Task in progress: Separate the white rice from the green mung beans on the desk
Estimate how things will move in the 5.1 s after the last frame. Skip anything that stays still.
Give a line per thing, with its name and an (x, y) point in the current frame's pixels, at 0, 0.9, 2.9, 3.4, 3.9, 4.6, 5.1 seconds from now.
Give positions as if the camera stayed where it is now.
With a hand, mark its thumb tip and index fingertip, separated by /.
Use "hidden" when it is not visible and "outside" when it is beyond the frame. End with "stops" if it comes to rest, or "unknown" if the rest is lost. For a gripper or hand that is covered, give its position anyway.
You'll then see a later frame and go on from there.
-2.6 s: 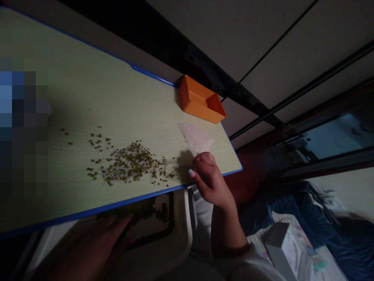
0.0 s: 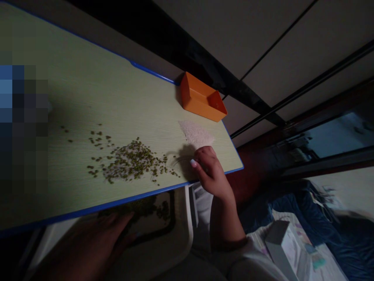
clear plastic spoon: (179, 162) (173, 174) (187, 167) (184, 174) (183, 172) (183, 169) (183, 168)
right hand: (192, 162)/(196, 169) (184, 171)/(188, 178) (200, 171)/(204, 178) (197, 176)/(201, 183) (195, 176)/(199, 181) (196, 172)/(200, 180) (196, 172)/(200, 180)

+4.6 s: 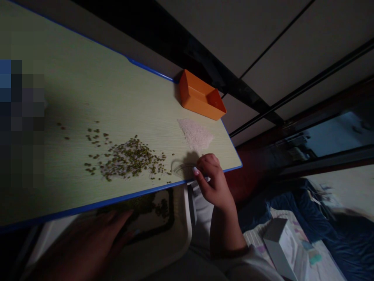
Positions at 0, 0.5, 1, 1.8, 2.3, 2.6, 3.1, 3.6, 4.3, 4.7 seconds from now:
clear plastic spoon: (181, 167) (181, 166) (181, 167) (188, 157) (183, 154) (180, 146) (176, 162) (177, 166) stops
right hand: (195, 170)/(199, 178) (194, 170)/(199, 178) (195, 170)/(199, 177) (199, 159)/(202, 167) (194, 158)/(198, 165) (191, 149)/(196, 158) (187, 162)/(193, 168) (190, 166)/(196, 172) (191, 169)/(197, 174) (187, 168)/(194, 173)

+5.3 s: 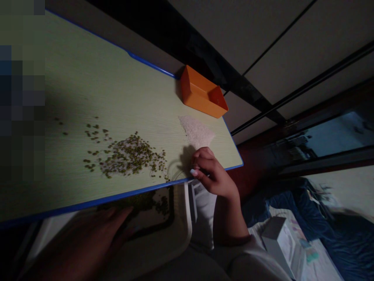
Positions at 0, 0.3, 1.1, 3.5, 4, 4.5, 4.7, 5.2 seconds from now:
clear plastic spoon: (178, 171) (178, 168) (177, 169) (171, 173) (176, 167) (173, 172) (169, 176) (171, 172)
right hand: (191, 171)/(198, 176) (191, 168)/(197, 174) (190, 169)/(196, 175) (185, 171)/(191, 178) (190, 168)/(196, 175) (187, 173)/(192, 180) stops

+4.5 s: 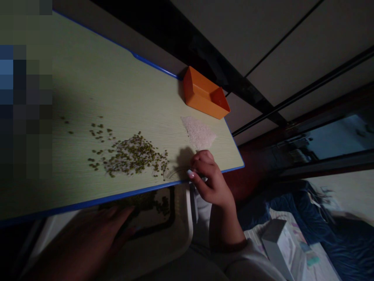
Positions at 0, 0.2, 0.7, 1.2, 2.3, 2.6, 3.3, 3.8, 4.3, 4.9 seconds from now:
clear plastic spoon: (175, 173) (171, 176) (174, 172) (174, 168) (185, 156) (193, 148) (169, 142) (170, 161) (189, 160) (183, 173)
right hand: (189, 173)/(194, 180) (185, 176)/(192, 184) (187, 174)/(192, 181) (188, 172)/(193, 180) (196, 161)/(198, 168) (203, 152)/(204, 159) (183, 147)/(183, 153) (182, 160)/(183, 164) (203, 162)/(205, 168) (194, 172)/(198, 178)

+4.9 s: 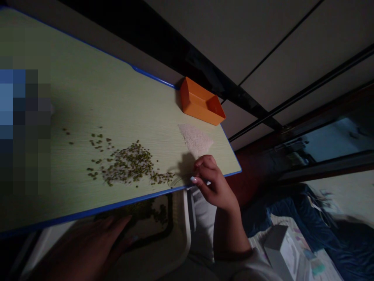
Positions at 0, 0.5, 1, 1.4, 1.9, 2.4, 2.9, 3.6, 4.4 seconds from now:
clear plastic spoon: (180, 180) (179, 172) (174, 185) (177, 173) (173, 185) (178, 172) (181, 169) (175, 168) (176, 179)
right hand: (192, 178)/(195, 184) (194, 174)/(196, 180) (188, 181)/(192, 187) (192, 175)/(195, 182) (187, 183)/(192, 188) (193, 174)/(196, 182) (195, 173)/(196, 180) (189, 170)/(192, 177) (191, 180)/(194, 187)

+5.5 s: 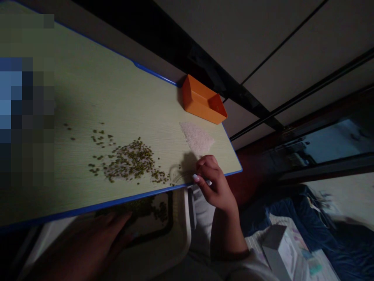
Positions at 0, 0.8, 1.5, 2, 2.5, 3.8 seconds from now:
clear plastic spoon: (180, 174) (178, 179) (180, 172) (182, 174) (192, 160) (180, 171)
right hand: (194, 176)/(199, 183) (193, 179)/(196, 186) (194, 176)/(199, 184) (197, 176)/(200, 183) (204, 164)/(205, 172) (195, 174)/(197, 181)

